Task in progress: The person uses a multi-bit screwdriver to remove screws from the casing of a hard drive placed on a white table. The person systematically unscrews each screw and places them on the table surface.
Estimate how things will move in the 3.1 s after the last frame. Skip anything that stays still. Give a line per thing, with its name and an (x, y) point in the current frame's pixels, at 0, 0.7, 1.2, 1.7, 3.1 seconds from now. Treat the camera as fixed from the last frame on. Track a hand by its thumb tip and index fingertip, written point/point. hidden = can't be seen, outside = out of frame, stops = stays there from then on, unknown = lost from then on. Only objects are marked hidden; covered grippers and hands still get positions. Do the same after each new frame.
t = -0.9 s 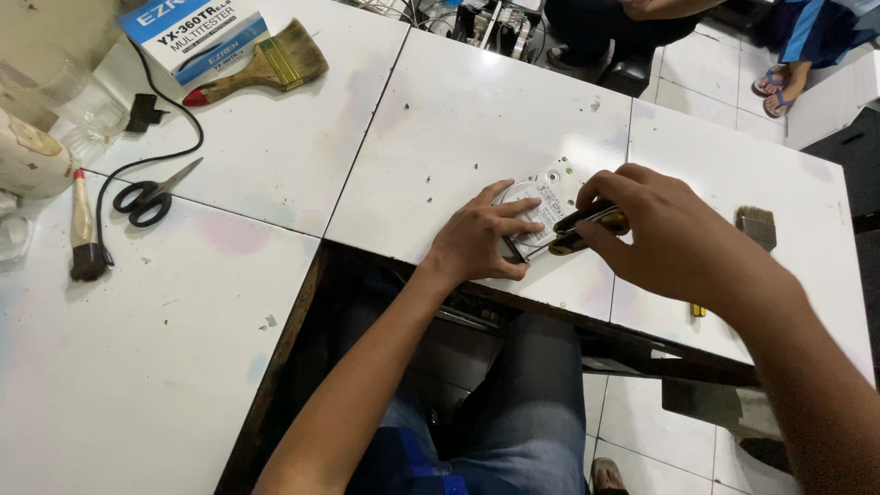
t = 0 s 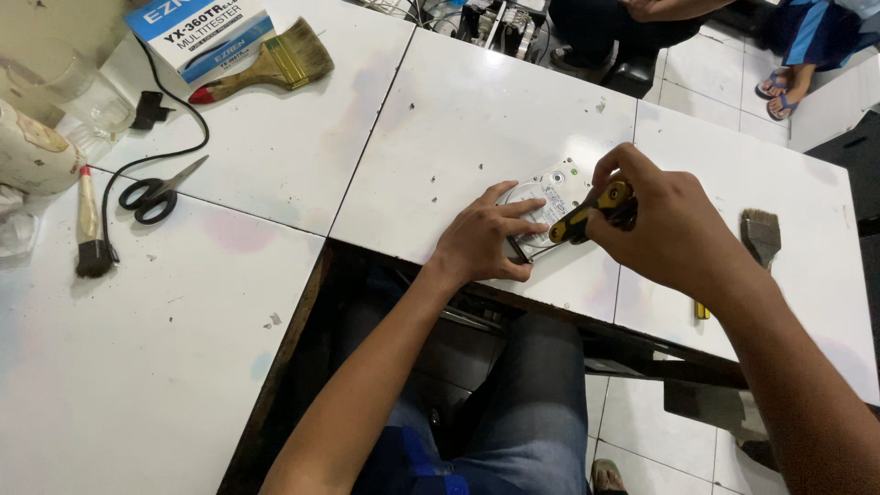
yellow and black folding multi-bit screwdriver: (591, 214) (579, 221) (590, 217) (611, 204) (595, 197)
left hand: (523, 266)/(544, 230) (526, 265)/(533, 234) (528, 277)/(530, 253) (522, 262)/(525, 262) (520, 259)/(529, 222)
right hand: (596, 218)/(599, 189) (570, 203)/(594, 214) (581, 221)/(589, 191) (610, 204)/(633, 174) (594, 191)/(612, 173)

